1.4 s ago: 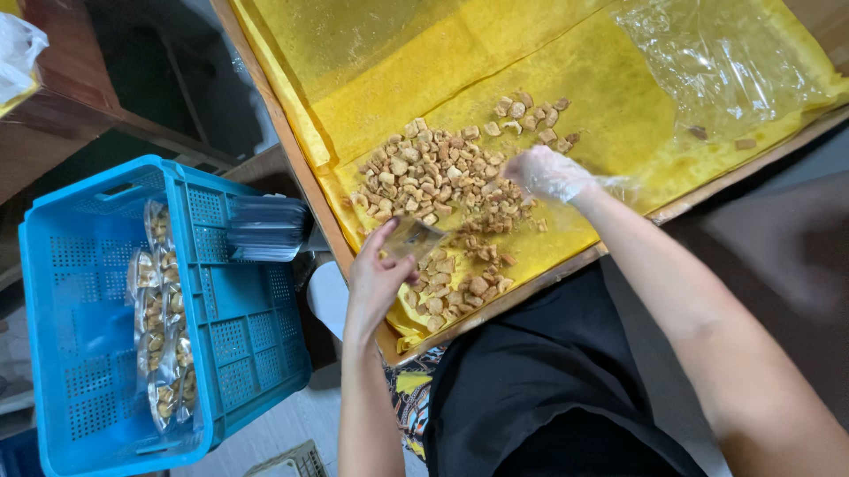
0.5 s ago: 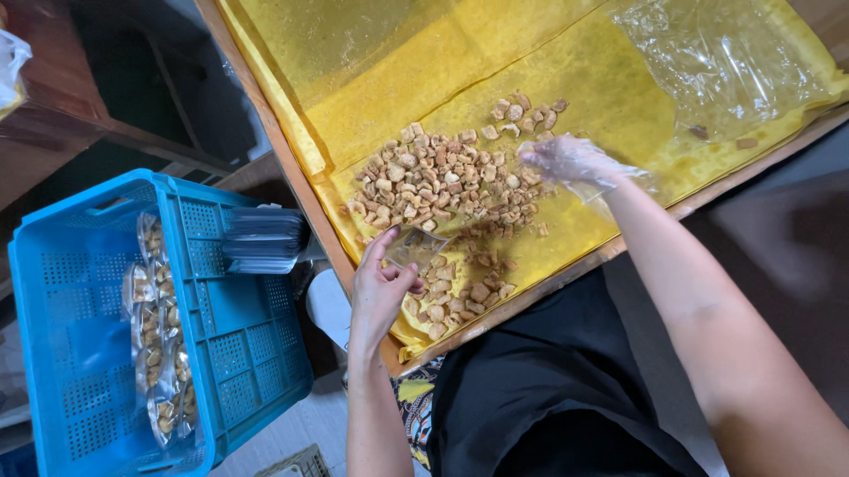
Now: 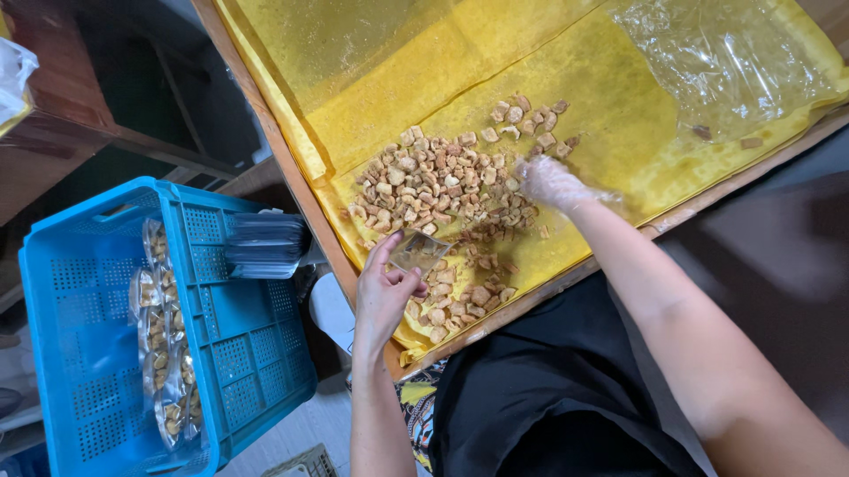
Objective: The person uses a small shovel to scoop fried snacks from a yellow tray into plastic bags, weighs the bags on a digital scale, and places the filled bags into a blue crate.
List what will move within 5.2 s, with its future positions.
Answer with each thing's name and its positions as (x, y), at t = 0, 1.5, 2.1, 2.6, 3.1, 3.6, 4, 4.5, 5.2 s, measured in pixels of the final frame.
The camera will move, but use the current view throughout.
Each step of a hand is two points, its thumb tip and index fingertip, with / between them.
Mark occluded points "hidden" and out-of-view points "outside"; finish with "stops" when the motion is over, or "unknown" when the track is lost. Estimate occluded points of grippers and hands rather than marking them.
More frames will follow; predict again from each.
clear plastic snack pouch: (419, 254) (444, 250) (436, 252) (422, 260) (422, 254) (439, 235) (434, 239) (408, 266) (417, 259)
left hand: (416, 270)/(397, 234) (438, 278)/(420, 221) (432, 275)/(413, 229) (421, 279)/(404, 240) (421, 275)/(405, 236) (436, 261)/(419, 210) (432, 268)/(416, 215) (410, 287)/(388, 248) (416, 283)/(398, 241)
right hand: (529, 187)/(519, 176) (496, 174)/(480, 159) (501, 130)/(487, 121) (522, 151)/(516, 152) (528, 107)/(523, 111) (464, 212)/(429, 181) (436, 193)/(439, 189) (490, 130)/(485, 91) (470, 138)/(458, 125)

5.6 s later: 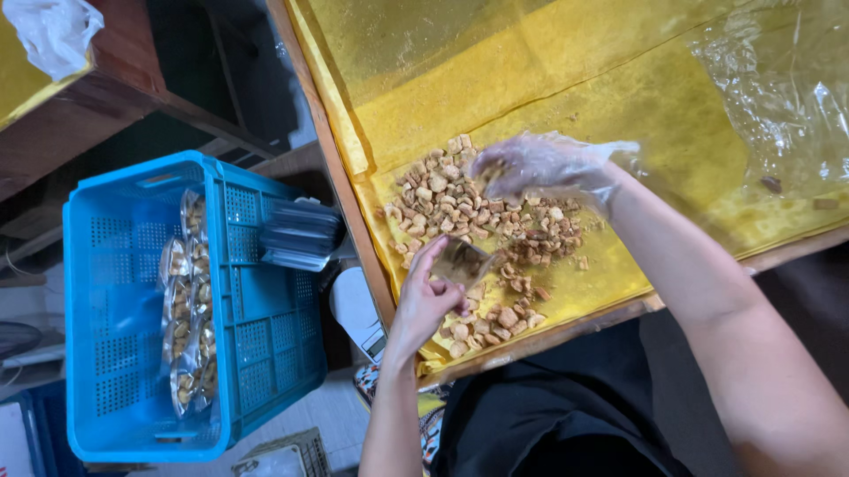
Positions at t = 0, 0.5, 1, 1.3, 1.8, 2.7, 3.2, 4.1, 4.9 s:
clear plastic snack pouch: (460, 264) (458, 270) (430, 299) (424, 296) (427, 295) (433, 277) (403, 278) (384, 290) (415, 282)
left hand: (459, 288)/(444, 237) (462, 294)/(446, 237) (425, 324)/(414, 276) (420, 321)/(413, 275) (423, 318)/(416, 272) (440, 293)/(430, 250) (393, 306)/(375, 252) (373, 315)/(353, 270) (413, 309)/(403, 256)
right hand: (492, 201)/(474, 180) (451, 285)/(422, 269) (457, 151)/(451, 121) (440, 174)/(432, 129) (460, 176)/(451, 168) (415, 257)/(425, 257) (486, 228)/(479, 231) (457, 317)/(444, 292) (425, 241)/(420, 227)

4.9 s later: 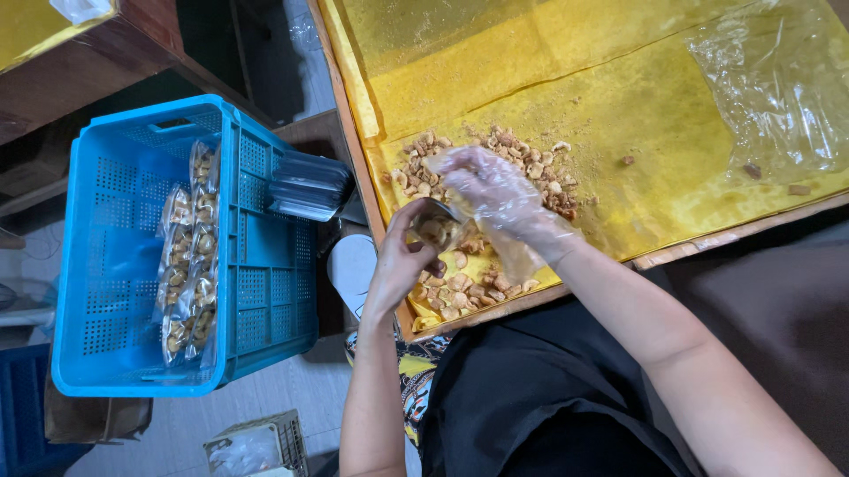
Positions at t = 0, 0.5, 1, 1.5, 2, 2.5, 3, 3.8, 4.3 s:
clear plastic snack pouch: (434, 228) (443, 228) (440, 229) (434, 232) (451, 223) (451, 224) (405, 231) (329, 259) (338, 260)
left hand: (431, 252)/(424, 203) (431, 255)/(421, 202) (429, 254)/(418, 203) (423, 259)/(412, 205) (454, 251)/(449, 204) (446, 248)/(451, 207) (371, 256)/(367, 206) (312, 270)/(295, 246) (318, 269)/(308, 248)
right hand: (451, 181)/(445, 172) (483, 198)/(471, 192) (473, 273)/(466, 261) (501, 280)/(485, 265) (458, 243)/(432, 203) (503, 244)/(449, 236) (516, 182)/(482, 150) (526, 220)/(511, 205) (525, 218)/(512, 206)

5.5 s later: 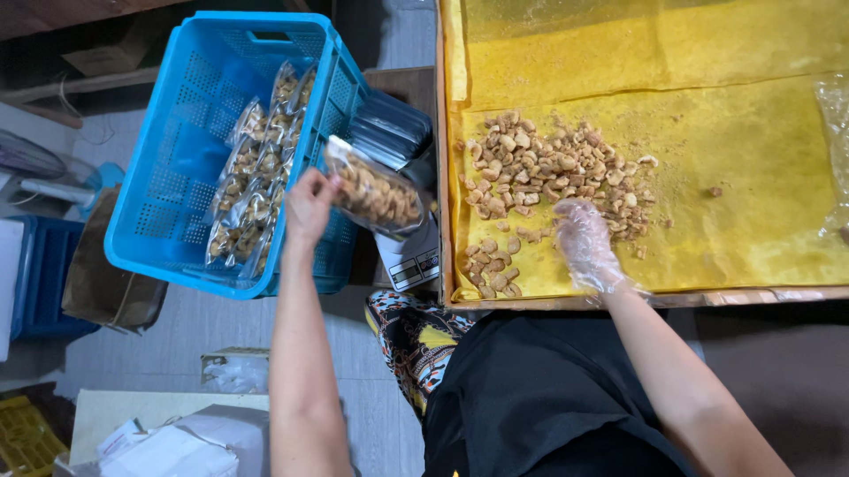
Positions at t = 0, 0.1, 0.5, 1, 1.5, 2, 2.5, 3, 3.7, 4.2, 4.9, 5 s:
clear plastic snack pouch: (375, 191) (372, 169) (404, 159) (444, 144) (416, 153) (395, 178) (421, 193) (433, 194) (484, 195) (492, 193) (489, 180) (495, 182)
handful of fried snack pieces: hidden hidden hidden hidden hidden hidden hidden (560, 187) (552, 141) hidden hidden hidden
left hand: (337, 178)/(329, 191) (317, 147)/(309, 161) (348, 110)/(336, 128) (375, 158)/(313, 55) (446, 197)/(386, 149) (424, 213)/(363, 174) (446, 229)/(397, 189) (455, 230)/(408, 187) (499, 233)/(450, 173) (506, 233)/(465, 183) (519, 231)/(466, 171) (518, 234)/(450, 160)
right hand: (567, 216)/(558, 204) (520, 219)/(512, 208) (473, 190)/(444, 184) (507, 191)/(488, 177) (577, 190)/(568, 190) (529, 240)/(524, 230) (536, 238)/(530, 234) (570, 199)/(555, 190) (561, 170)/(539, 155) (562, 155)/(541, 124) (548, 219)/(527, 212) (549, 214)/(525, 208)

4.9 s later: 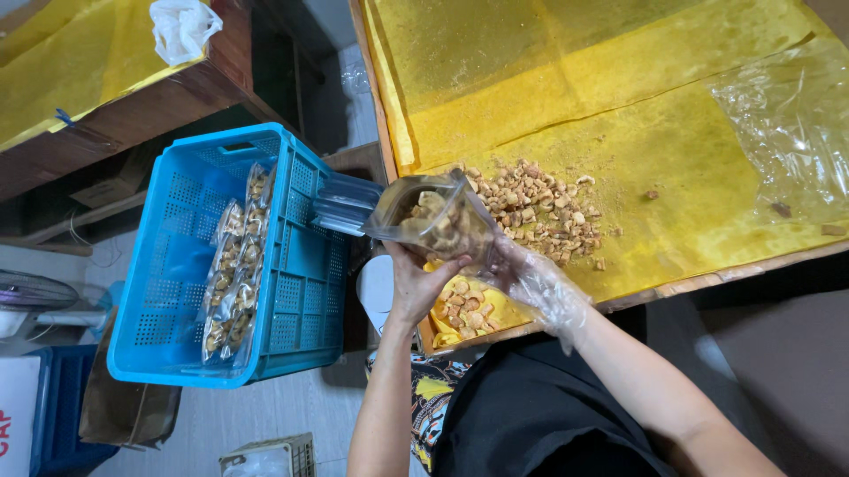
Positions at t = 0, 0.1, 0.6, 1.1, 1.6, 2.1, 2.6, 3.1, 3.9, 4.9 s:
clear plastic snack pouch: (436, 221) (441, 222) (436, 240) (456, 365) (440, 368) (437, 375) (442, 368) (411, 325) (173, 203) (222, 183)
left hand: (467, 262)/(412, 217) (463, 264)/(391, 210) (410, 227)/(395, 225) (426, 310)/(404, 325) (398, 325)/(396, 300) (403, 314)/(401, 306) (375, 332)/(363, 329) (361, 296)/(379, 292) (136, 224)/(126, 182) (210, 193)/(207, 178)
right hand: (499, 246)/(481, 243) (499, 242)/(479, 239) (483, 263)/(464, 265) (449, 309)/(442, 298) (428, 296)/(435, 299) (418, 303)/(418, 299) (430, 289)/(431, 285) (380, 273)/(382, 268) (164, 167)/(141, 162) (218, 159)/(196, 156)

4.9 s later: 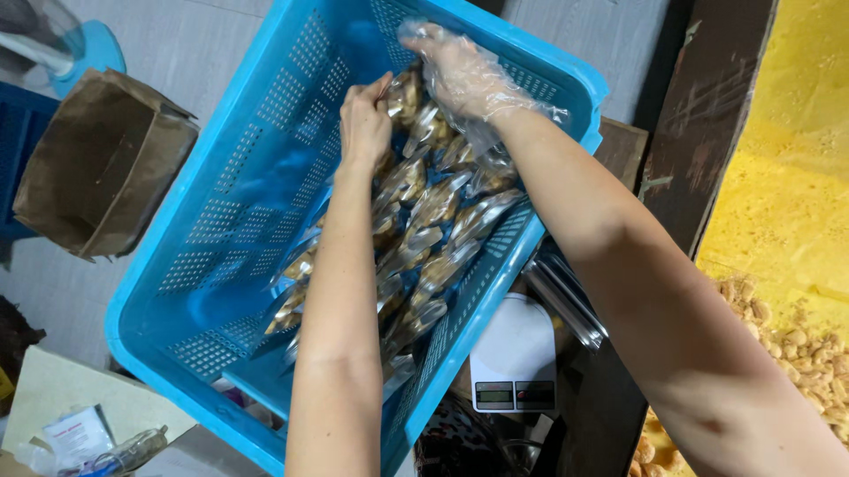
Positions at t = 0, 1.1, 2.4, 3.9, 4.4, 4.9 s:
clear plastic snack pouch: hidden (575, 299) outside outside outside outside
left hand: (382, 102)/(390, 74) (571, 289)/(539, 251) outside outside outside outside
right hand: (435, 69)/(406, 41) (698, 202)/(683, 172) outside outside outside outside

